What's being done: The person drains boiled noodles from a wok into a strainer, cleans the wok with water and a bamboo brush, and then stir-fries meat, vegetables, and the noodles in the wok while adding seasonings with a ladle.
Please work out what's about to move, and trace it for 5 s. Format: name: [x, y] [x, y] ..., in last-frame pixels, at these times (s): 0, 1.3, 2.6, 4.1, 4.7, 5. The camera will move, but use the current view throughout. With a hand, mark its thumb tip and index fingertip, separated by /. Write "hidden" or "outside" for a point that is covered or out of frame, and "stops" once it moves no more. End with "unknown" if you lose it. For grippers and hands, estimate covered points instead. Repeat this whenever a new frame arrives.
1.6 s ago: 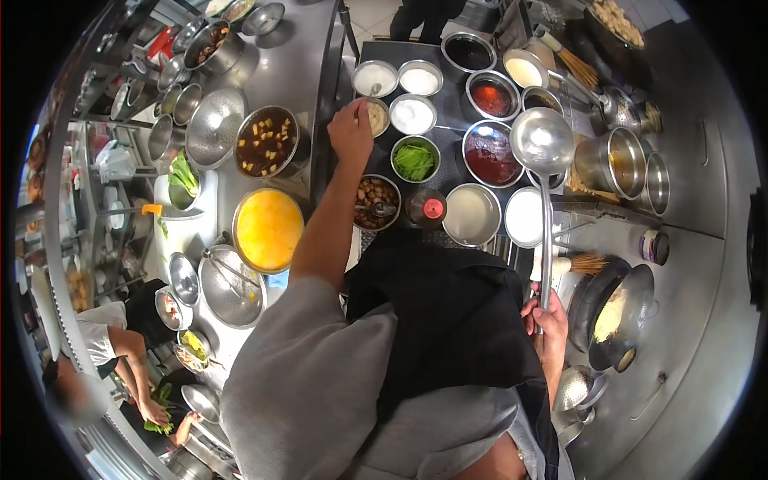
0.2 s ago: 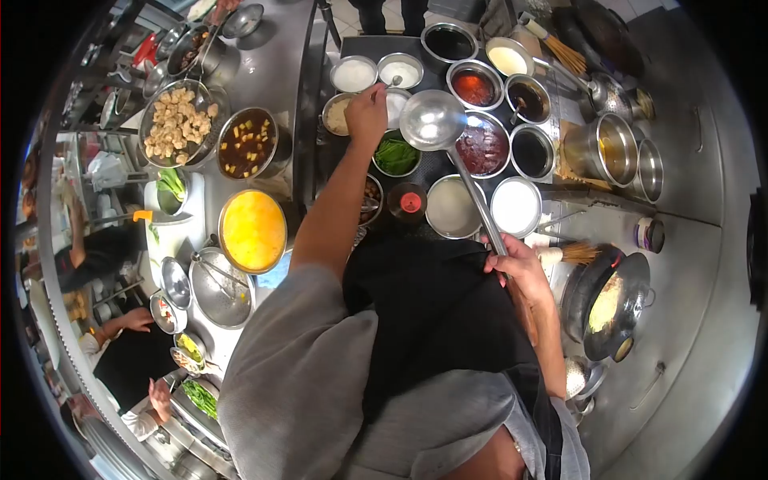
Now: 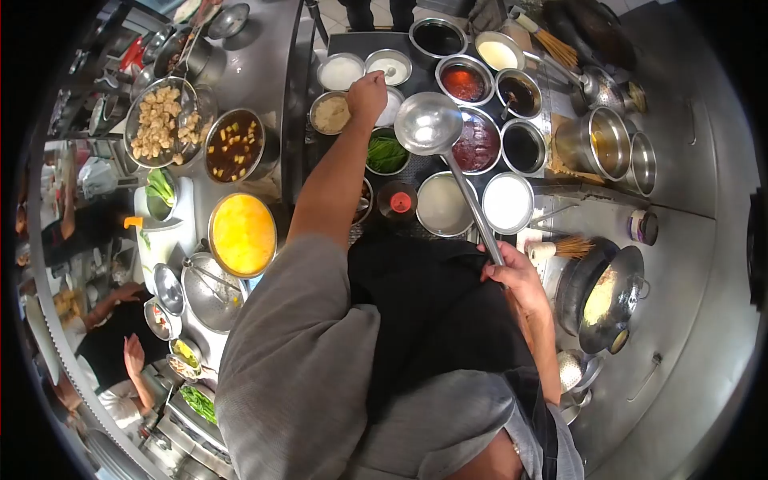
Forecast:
long steel ladle with wooden grip: [456, 170] [440, 165] [432, 167] [595, 362] [600, 355] [604, 349]
sauce bottle with red cap: [398, 200] [398, 200] [398, 200] [551, 254] [635, 296] [644, 276]
small metal seasoning spoon: [386, 74] [328, 118] [331, 116] hidden hidden hidden
left hand: [381, 76]/[381, 74] [319, 127]/[318, 123] [328, 131]/[328, 126] [540, 287]/[551, 248] [625, 312]/[638, 306] [635, 290]/[645, 286]
right hand: [490, 270]/[480, 250] [479, 253]/[470, 234] [470, 254]/[460, 233] [569, 374]/[574, 368] [575, 367]/[580, 359] [581, 361]/[584, 354]

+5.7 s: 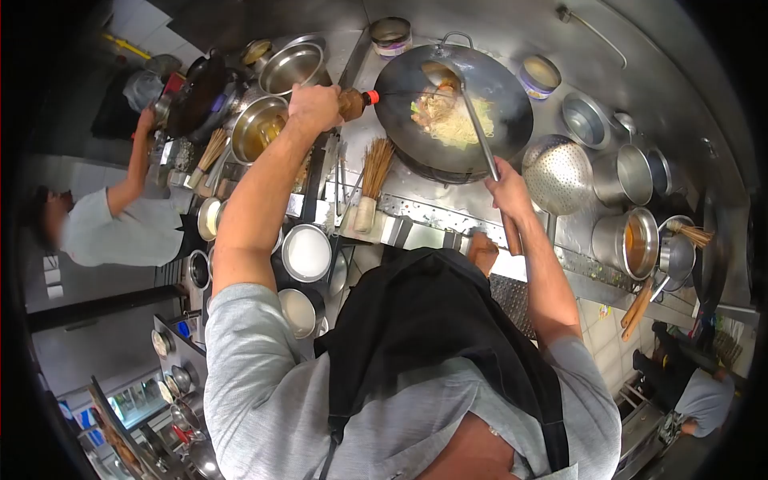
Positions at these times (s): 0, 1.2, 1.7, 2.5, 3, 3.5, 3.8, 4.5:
long steel ladle with wooden grip: [479, 132] [316, 244] [271, 261] [258, 262] [256, 258] [247, 259] [235, 244] [222, 245]
sauce bottle with red cap: [330, 108] [284, 364] [272, 355] stops
metal sauce spoon: [232, 242] [232, 242] [232, 242] [232, 242] [229, 244] [229, 236] [228, 240] [212, 230]
left hand: [339, 121]/[334, 98] [290, 358]/[270, 368] [255, 365]/[242, 354] [235, 315]/[232, 305] [229, 265]/[225, 259] [236, 247]/[230, 241] [219, 247]/[223, 243] [212, 240]/[211, 236]
right hand: [487, 180]/[491, 162] [369, 280]/[358, 263] [304, 292]/[299, 274] [287, 300]/[289, 283] [289, 302]/[290, 285] [278, 301]/[280, 284] [263, 281]/[265, 266] [244, 267]/[244, 260]

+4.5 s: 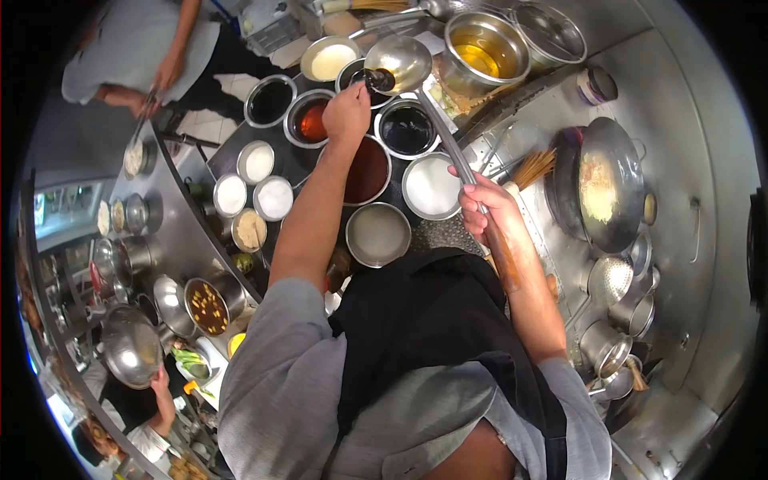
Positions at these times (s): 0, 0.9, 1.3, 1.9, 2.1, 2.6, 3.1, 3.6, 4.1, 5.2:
long steel ladle with wooden grip: [442, 130] [621, 242] [628, 231] [640, 258] [623, 257] [280, 198] [253, 175] [247, 176] [243, 173] [631, 232]
metal sauce spoon: [371, 79] hidden hidden hidden hidden [367, 109] [367, 109] [367, 109] [367, 109] hidden
left hand: [363, 90]/[362, 84] [518, 203]/[526, 196] [525, 262]/[528, 256] [583, 295]/[585, 286] [586, 310]/[589, 285] [302, 271]/[297, 240] [274, 226]/[276, 217] [269, 222]/[269, 215] [266, 221]/[267, 213] [575, 282]/[587, 247]
right hand: [469, 187]/[453, 170] [603, 267]/[609, 258] [616, 252]/[616, 249] [613, 278]/[614, 267] [583, 283]/[580, 260] [486, 294]/[484, 283] [498, 314]/[495, 315] [488, 305]/[485, 302] [489, 310]/[488, 309] [588, 246]/[592, 239]

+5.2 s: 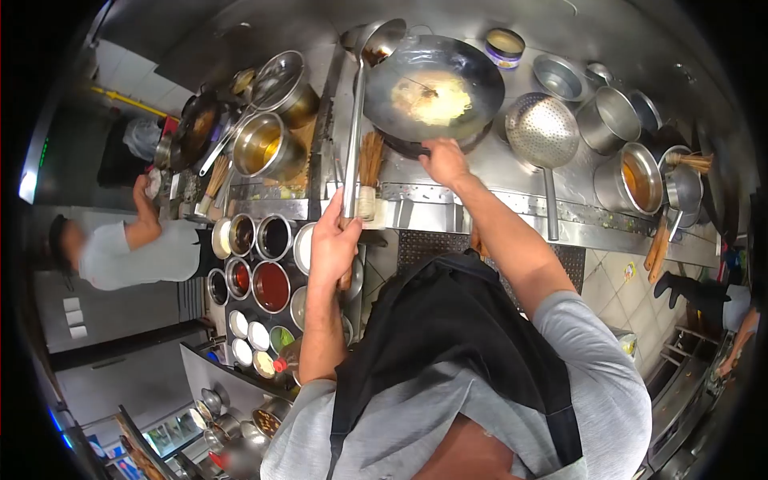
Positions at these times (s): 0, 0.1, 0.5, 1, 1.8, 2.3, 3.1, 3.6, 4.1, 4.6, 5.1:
long steel ladle with wooden grip: [356, 126] [380, 115] [399, 125] [399, 122] [378, 135] [396, 109] [400, 116] [375, 102] [371, 119] [400, 139] [401, 93]
black wok: [432, 89] [430, 90] [433, 98] [439, 126] [431, 102] [431, 95] stops
left hand: [359, 220]/[343, 188] [379, 207]/[363, 176] [365, 199]/[361, 170] [352, 199]/[358, 165] [331, 206]/[335, 172] [394, 148]/[392, 137] [380, 133]/[392, 138] [341, 141]/[348, 122] [332, 166]/[341, 142] [365, 191]/[365, 165] [394, 133]/[389, 113]
right hand: [422, 157]/[424, 147] [423, 150]/[429, 147] [432, 151]/[441, 153] [432, 216]/[443, 217] [424, 160]/[436, 161] [422, 150]/[433, 152] stops

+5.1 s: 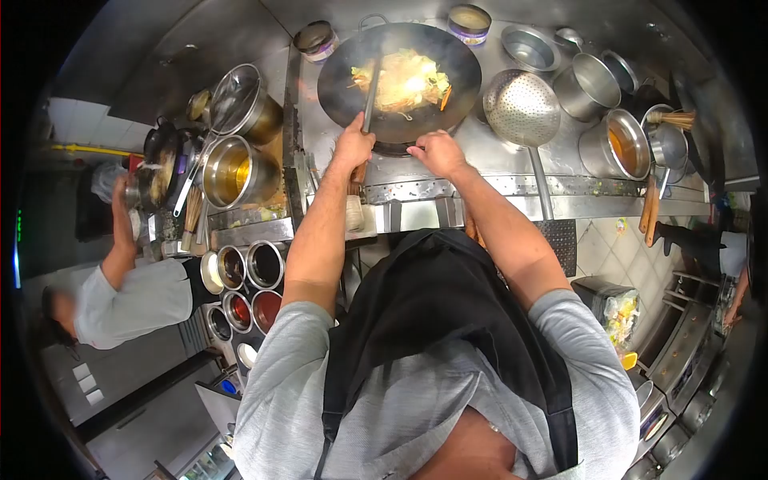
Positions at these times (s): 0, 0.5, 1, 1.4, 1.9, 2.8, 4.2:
long steel ladle with wooden grip: [372, 94] [350, 136] [366, 157] [357, 161] [358, 148] [370, 122] [343, 106]
black wok: [400, 84] [398, 86] [407, 106] [407, 97] [402, 85] stops
noodles with vegetables and meat: [403, 82] [393, 91] [398, 79] [412, 99] [404, 83] [404, 85] [403, 95]
left hand: [372, 138]/[362, 116] [297, 196]/[310, 164] [343, 229]/[337, 199] [317, 245]/[314, 211] [336, 219]/[329, 191] [356, 186]/[346, 167] [297, 162]/[305, 133]
right hand: [410, 150]/[421, 150] [409, 151]/[420, 152] [418, 195]/[429, 197] [411, 158]/[424, 159] [406, 152]/[417, 153] stops

